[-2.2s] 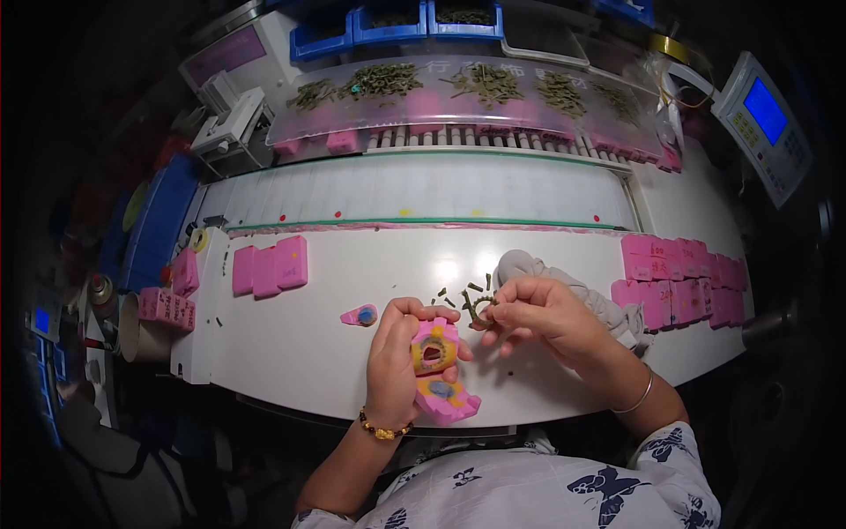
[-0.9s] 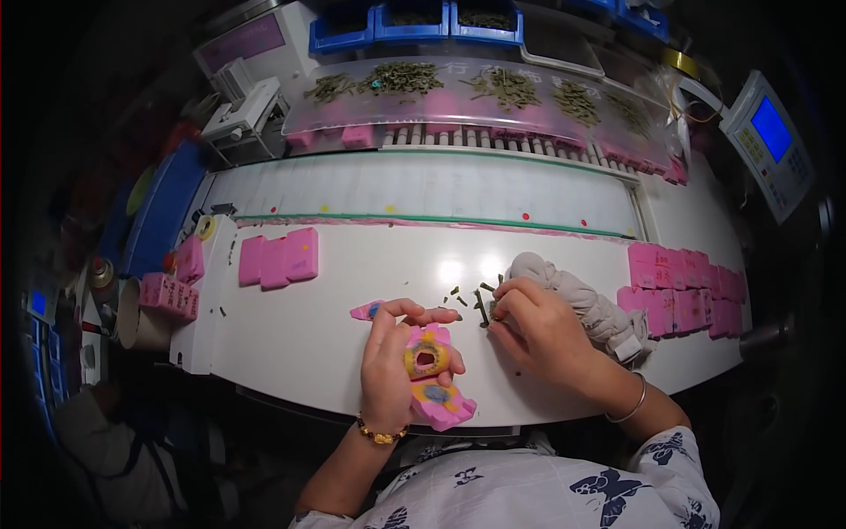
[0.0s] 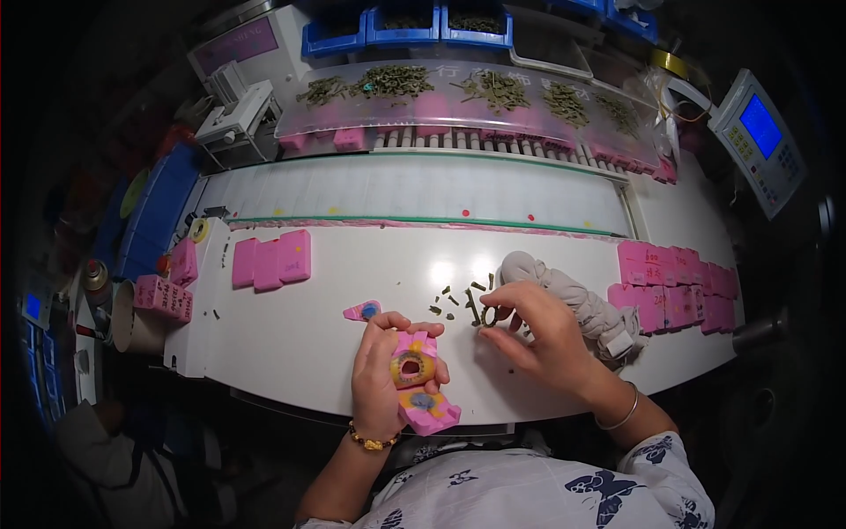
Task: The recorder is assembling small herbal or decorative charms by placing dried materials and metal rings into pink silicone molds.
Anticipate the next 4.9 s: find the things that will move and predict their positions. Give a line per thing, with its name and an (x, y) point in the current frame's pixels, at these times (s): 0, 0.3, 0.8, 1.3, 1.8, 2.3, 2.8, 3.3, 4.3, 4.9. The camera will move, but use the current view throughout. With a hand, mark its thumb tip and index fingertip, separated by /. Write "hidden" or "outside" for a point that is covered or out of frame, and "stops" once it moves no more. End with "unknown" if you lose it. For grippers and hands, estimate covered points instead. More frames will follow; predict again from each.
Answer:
pink silicone mold: (418, 381) (418, 384) (417, 387) (413, 395) (382, 406) (378, 396) (383, 399) (373, 399) (408, 371) (329, 372)
gray tied cloth pouch: (568, 299) (568, 299) (568, 299) (568, 299) (568, 299) (568, 299) (568, 299) (568, 299) (541, 333) (574, 294)
left hand: (389, 329)/(404, 326) (391, 333)/(405, 330) (388, 335)/(405, 333) (383, 346)/(398, 340) (340, 369)/(354, 361) (336, 358)/(350, 349) (343, 360)/(357, 353) (334, 358)/(348, 351) (378, 325)/(404, 319) (292, 338)/(315, 329)
right hand: (491, 331)/(492, 301) (489, 339)/(491, 308) (492, 343)/(493, 318) (497, 331)/(496, 308) (479, 337)/(470, 310) (431, 373)/(419, 351) (422, 371)/(410, 353) (449, 311)/(436, 276) (534, 405)/(495, 379) (559, 314)/(530, 280)

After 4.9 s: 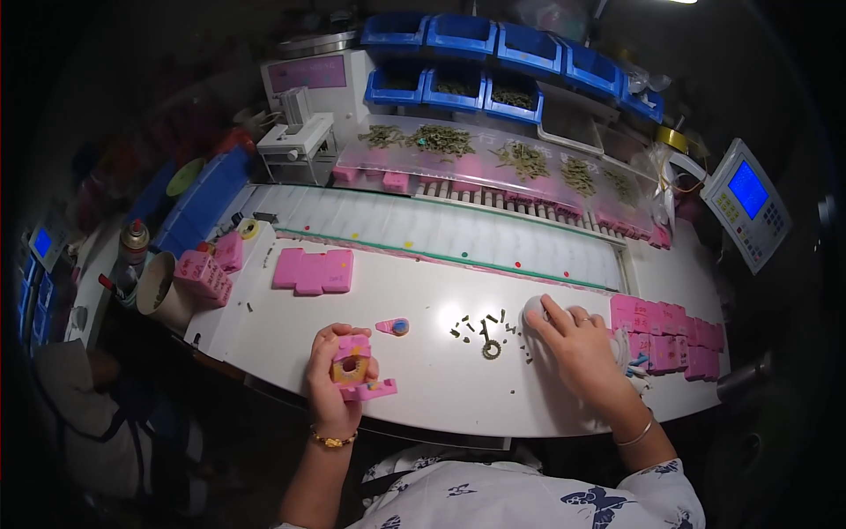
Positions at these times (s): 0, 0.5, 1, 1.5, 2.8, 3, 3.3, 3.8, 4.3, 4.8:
pink silicone mold: (356, 370) (346, 383) (413, 366) (425, 366) (425, 361) (423, 358) (433, 366) (439, 371) (296, 435) (262, 498)
dark green ring with stem: (490, 349) (490, 349) (490, 349) (490, 349) (494, 344) (481, 341) (482, 351) (481, 343) (335, 398) (229, 406)
small pink and blue mold insert: (393, 327) (381, 324) (533, 300) hidden hidden hidden hidden hidden hidden hidden
left hand: (329, 335)/(349, 332) (309, 364)/(314, 350) (390, 369)/(379, 345) (403, 366)/(390, 344) (406, 363)/(392, 343) (408, 360)/(394, 340) (418, 372)/(406, 351) (425, 376)/(419, 363) (284, 429)/(280, 416) (248, 507)/(252, 501)
right hand: (554, 346)/(532, 315) (391, 330)/(389, 314) (536, 304)/(515, 291) (549, 301)/(548, 296) (484, 350)/(501, 339) (486, 349)/(495, 339) (492, 362)/(499, 349) (483, 358)/(490, 354) (357, 390)/(346, 402) (252, 404)/(255, 419)

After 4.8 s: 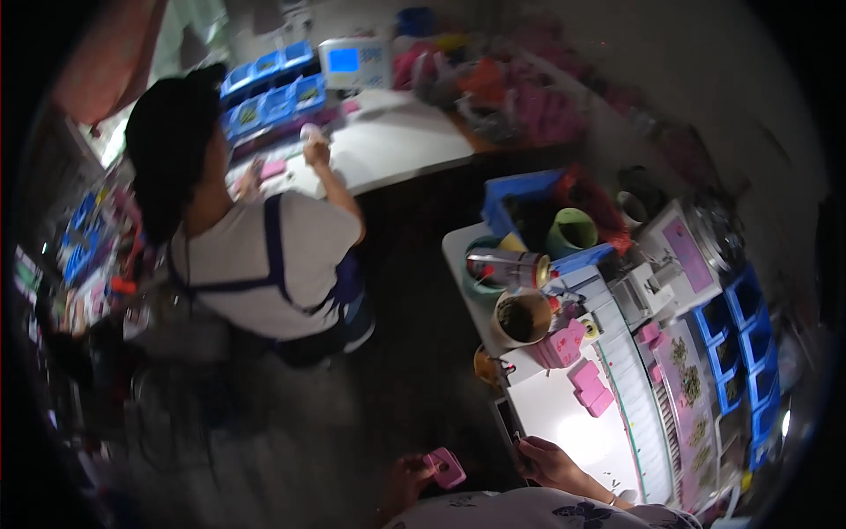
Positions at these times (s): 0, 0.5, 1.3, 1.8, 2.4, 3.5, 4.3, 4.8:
pink silicone mold: (444, 467) (421, 467) (430, 463) (426, 395) (309, 452) (170, 505) (125, 517) hidden
dark green ring with stem: (520, 440) (475, 448) (467, 462) (483, 430) hidden (140, 469) (116, 492) hidden
left hand: (430, 465)/(427, 459) (406, 465)/(403, 453) (423, 450)/(421, 435) (407, 393)/(399, 378) (297, 452)/(290, 445) (168, 510)/(175, 512) (127, 523)/(125, 520) unknown
right hand: (525, 443)/(516, 449) (474, 454)/(463, 452) (459, 466)/(450, 466) (482, 429)/(474, 431) (344, 419)/(345, 423) (143, 469)/(142, 469) (115, 491)/(116, 490) unknown

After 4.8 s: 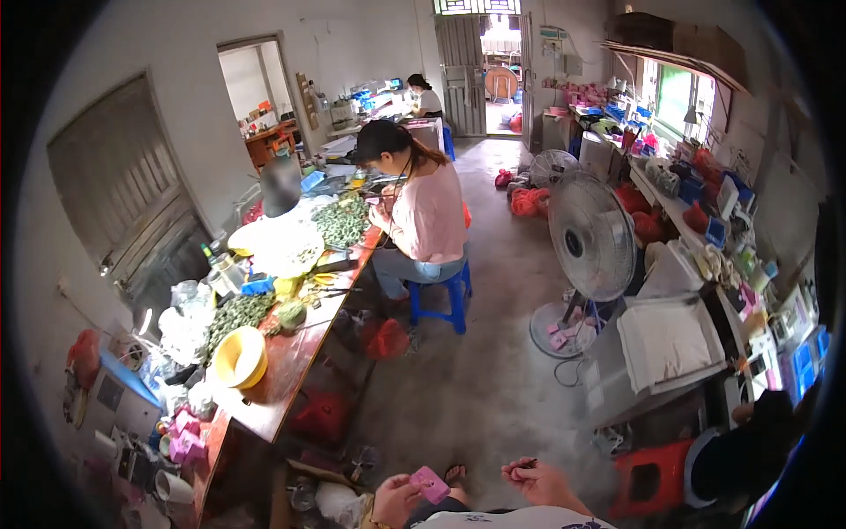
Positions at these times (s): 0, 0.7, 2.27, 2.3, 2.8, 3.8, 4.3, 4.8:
pink silicone mold: (428, 484) (497, 257) (451, 148) (450, 147) (422, 122) (333, 137) (289, 150) (264, 160)
dark green ring with stem: (513, 469) hidden hidden hidden (441, 121) (337, 134) (297, 147) (279, 151)
left hand: (417, 484)/(413, 477) (487, 253)/(482, 252) (446, 147)/(445, 149) (445, 146)/(444, 147) (419, 122)/(415, 122) (332, 136)/(330, 139) (287, 149)/(286, 152) (261, 160)/(261, 161)
right hand: (519, 472)/(524, 464) (522, 229)/(524, 224) (475, 133)/(474, 134) (473, 131)/(472, 133) (441, 122)/(440, 121) (338, 134)/(338, 135) (297, 146)/(297, 148) (276, 152)/(277, 153)

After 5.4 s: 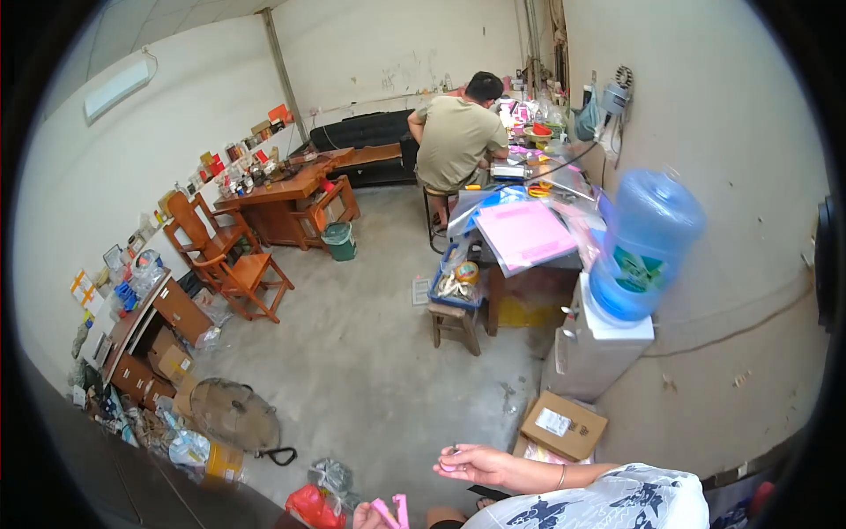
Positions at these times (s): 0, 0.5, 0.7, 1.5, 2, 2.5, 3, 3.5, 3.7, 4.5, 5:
pink silicone mold: (391, 512) (292, 324) (303, 270) (305, 193) (341, 152) (367, 133) (402, 110) (432, 109) (441, 108) (459, 111) (461, 114)
dark green ring with stem: (453, 450) (369, 299) (372, 274) (338, 202) (373, 148) (395, 126) (420, 121) (443, 124) (452, 124) (478, 124) (476, 124)
small pink and blue mold insert: (449, 467) (367, 307) (368, 281) (335, 205) (370, 151) (392, 128) (417, 122) (440, 123) (448, 123) hidden hidden
left hand: (379, 513)/(375, 506) (298, 342)/(301, 336) (311, 293)/(317, 285) (312, 208)/(316, 209) (348, 169)/(351, 169) (371, 149)/(374, 148) (408, 123)/(411, 122) (438, 122)/(439, 121) (446, 122)/(447, 121) (461, 125)/(470, 121) (466, 127)/(476, 123)
right hand: (445, 459)/(444, 455) (368, 300)/(368, 299) (370, 274)/(371, 273) (337, 202)/(338, 202) (374, 147)/(376, 147) (399, 124)/(396, 123) (425, 120)/(423, 118) (447, 122)/(447, 122) (457, 123)/(458, 123) (476, 123)/(483, 124) (473, 123)/(480, 124)

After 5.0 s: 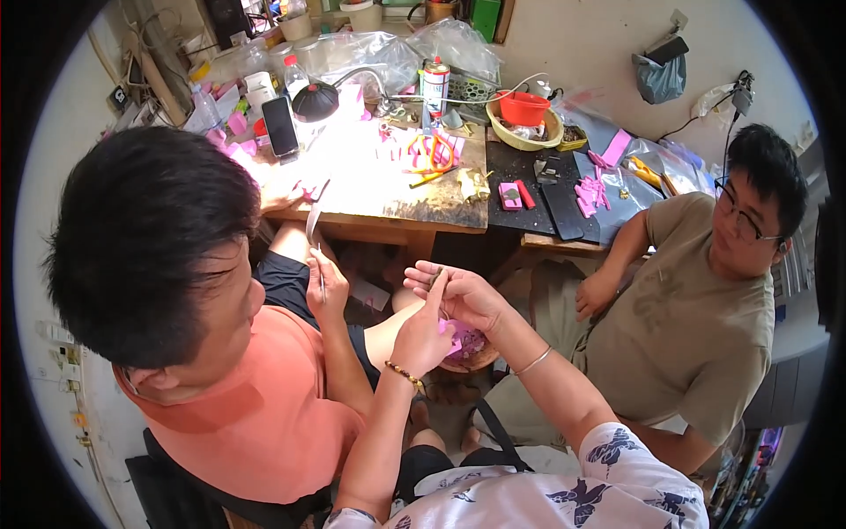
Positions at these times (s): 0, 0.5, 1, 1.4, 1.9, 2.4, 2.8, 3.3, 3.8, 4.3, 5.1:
pink silicone mold: (451, 341) (391, 309) (390, 315) (366, 309) (312, 245) stops
dark green ring with stem: (435, 279) (442, 282) hidden hidden hidden hidden (486, 349) (493, 385) (495, 395) (508, 412) (508, 453)
small pink and blue mold insert: hidden (391, 287) (416, 288) (417, 294) (421, 307) (442, 337) (448, 367) (468, 400) hidden hidden hidden
left hand: (450, 327)/(439, 274) (389, 296)/(383, 294) (390, 291)/(382, 285) (324, 295)/(350, 277) (311, 294)/(338, 277) (451, 342)/(443, 320) (454, 369)/(449, 353) (490, 392)/(481, 378) (487, 397)/(486, 395) (494, 413)/(497, 415) (507, 453)/(504, 455)
right hand: (442, 291)/(419, 263) (451, 259)/(429, 262) (424, 276)/(418, 274) (425, 282)/(420, 281) (434, 295)/(427, 293) (461, 319)/(452, 318) (512, 321)/(471, 315) (523, 357)/(476, 353) (519, 379)/(487, 371) (527, 394)/(505, 388) (515, 453)/(510, 448)

